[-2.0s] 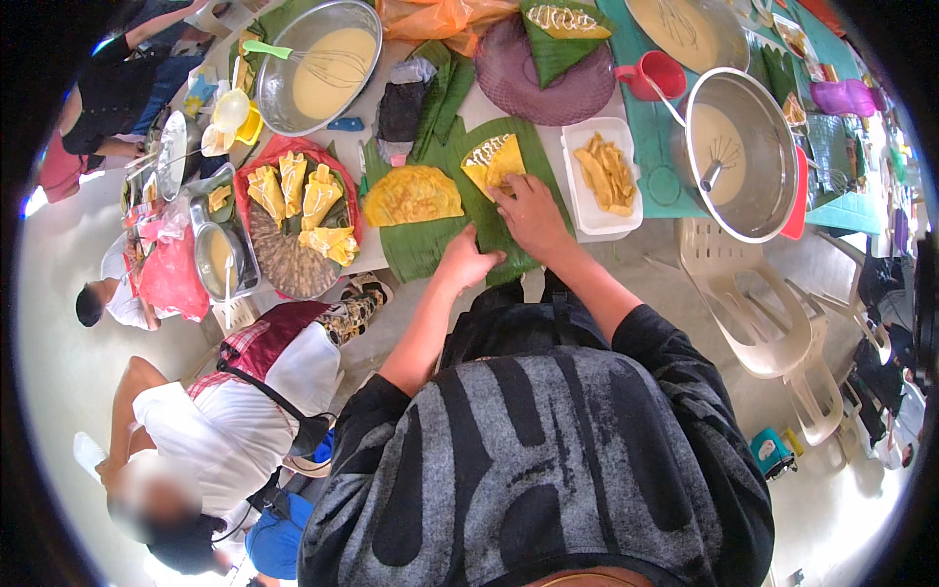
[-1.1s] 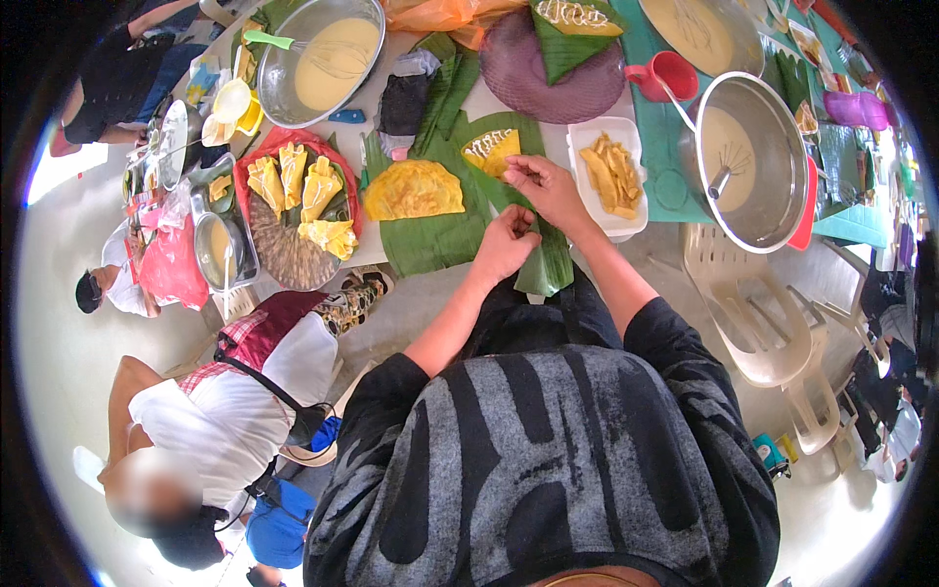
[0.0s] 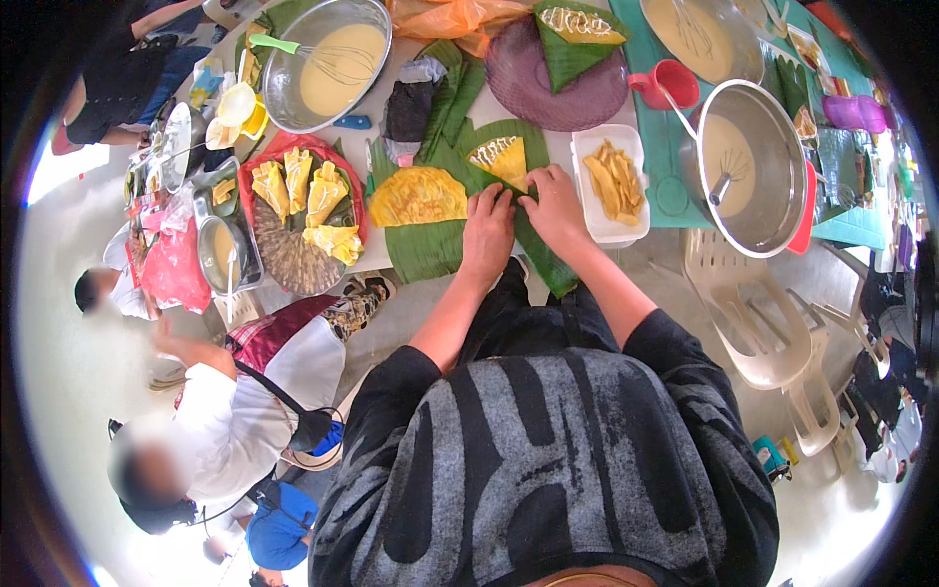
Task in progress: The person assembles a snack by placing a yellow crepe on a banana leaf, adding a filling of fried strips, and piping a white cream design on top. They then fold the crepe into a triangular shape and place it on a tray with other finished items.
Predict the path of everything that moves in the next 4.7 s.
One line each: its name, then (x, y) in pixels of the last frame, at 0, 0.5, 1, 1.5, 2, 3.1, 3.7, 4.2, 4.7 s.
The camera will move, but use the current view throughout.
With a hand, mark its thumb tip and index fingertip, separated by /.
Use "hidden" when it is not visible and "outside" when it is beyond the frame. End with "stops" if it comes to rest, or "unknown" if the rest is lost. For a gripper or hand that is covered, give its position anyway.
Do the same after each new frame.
green banana leaf wrapper: (524, 203) (529, 204) (530, 204) (527, 205) (533, 207) (514, 205) (509, 203) (504, 192) (502, 192)
left hand: (511, 211)/(510, 192) (510, 209)/(514, 189) (509, 207)/(514, 186) (510, 207)/(515, 185) (519, 213)/(516, 186) (500, 206)/(510, 188) (496, 201)/(508, 188) (504, 216)/(494, 209) (492, 211)/(484, 207)
right hand: (527, 200)/(532, 184) (545, 234)/(563, 195) (542, 229)/(561, 197) (538, 219)/(554, 186) (547, 247)/(557, 210) (515, 241)/(527, 193) (514, 225)/(522, 195) (521, 212)/(525, 191) (518, 195)/(523, 184)

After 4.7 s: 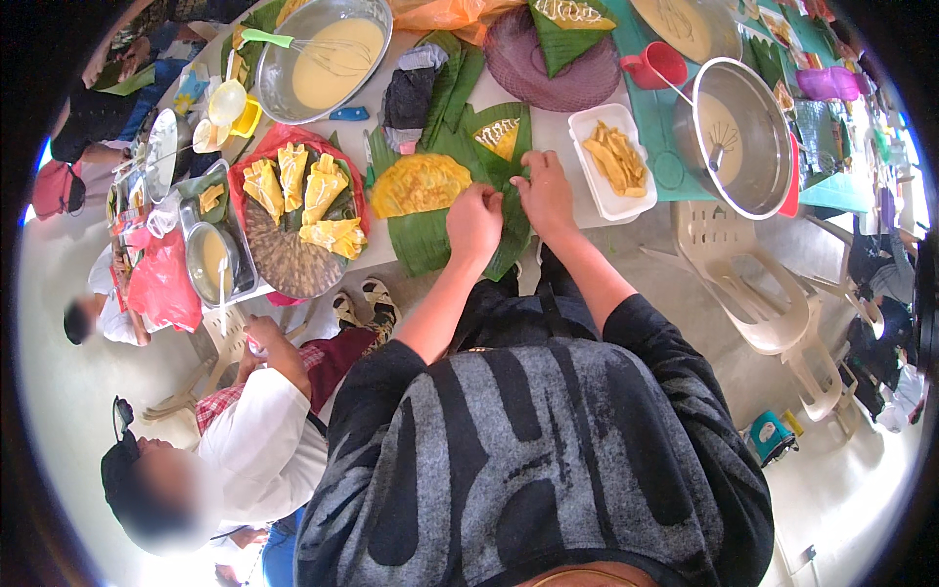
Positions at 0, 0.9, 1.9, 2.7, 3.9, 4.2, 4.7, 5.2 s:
left hand: (496, 196)/(487, 193) (515, 252)/(509, 248) (507, 245)/(493, 250) (539, 243)/(497, 245) (513, 235)/(511, 226) (516, 226)/(507, 220) (507, 234)/(496, 229) (536, 229)/(496, 220)
right hand: (522, 178)/(526, 167) (517, 215)/(493, 194) (532, 201)/(506, 213) (531, 199)/(511, 208) (527, 201)/(496, 195) (529, 202)/(496, 195) (532, 199)/(500, 195) (531, 200)/(476, 195)

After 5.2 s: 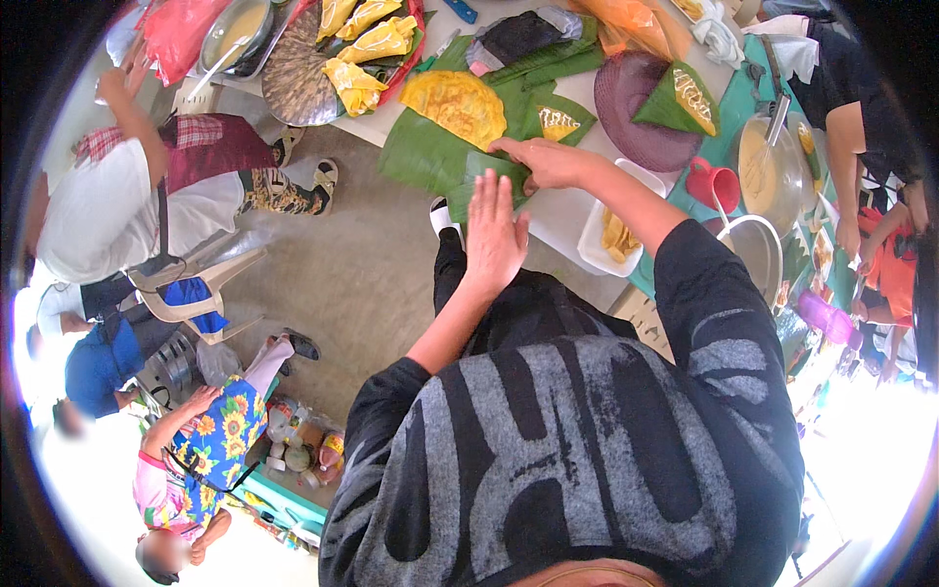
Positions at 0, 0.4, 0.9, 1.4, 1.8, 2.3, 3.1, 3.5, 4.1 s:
left hand: (517, 215)/(493, 180) (525, 205)/(508, 180) (512, 193)/(521, 187) (510, 191)/(523, 189) (513, 195)/(504, 195) (529, 195)/(524, 174) (522, 194)/(519, 177) (524, 188)/(513, 182) (522, 183)/(517, 180)
right hand: (531, 192)/(492, 151) (529, 188)/(495, 153) (515, 185)/(504, 168) (534, 213)/(530, 222) (536, 211)/(535, 211) (541, 203)/(553, 203) (540, 202)/(570, 171) (531, 218)/(577, 217) (536, 219)/(560, 176)

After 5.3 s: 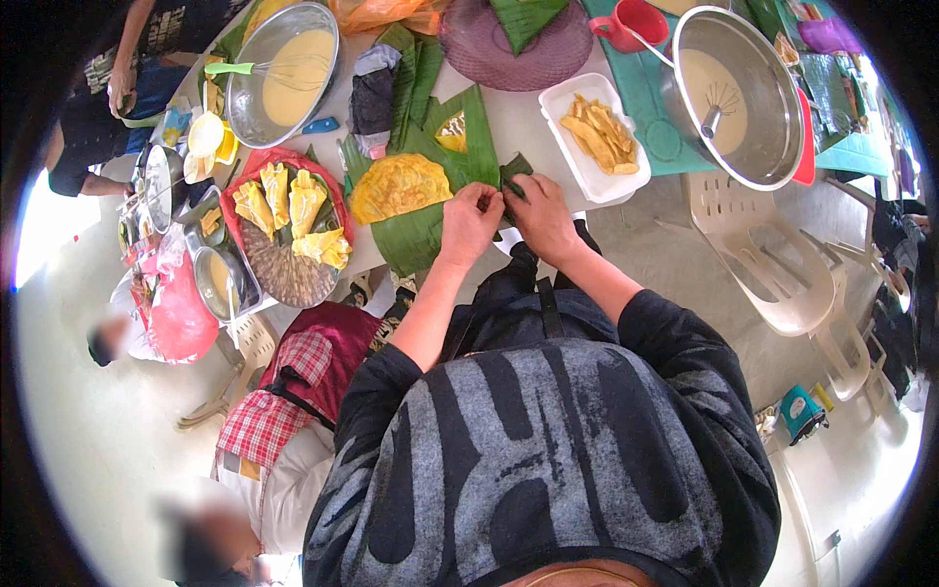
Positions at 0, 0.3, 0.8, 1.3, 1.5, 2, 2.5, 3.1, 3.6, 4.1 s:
left hand: (498, 195)/(493, 195) (496, 195)/(492, 194) (495, 196)/(491, 196) (495, 195)/(492, 195) (497, 195)/(494, 195) (495, 194)/(492, 193) (495, 195)/(491, 193) (498, 193)/(495, 189) (478, 172)/(445, 153) (488, 168)/(477, 161)
right hand: (519, 211)/(512, 189) (514, 221)/(506, 199) (513, 228)/(505, 199) (512, 227)/(504, 199) (519, 224)/(509, 198) (514, 215)/(507, 190) (515, 218)/(505, 196) (517, 202)/(509, 184) (507, 184)/(521, 151) (511, 182)/(513, 158)

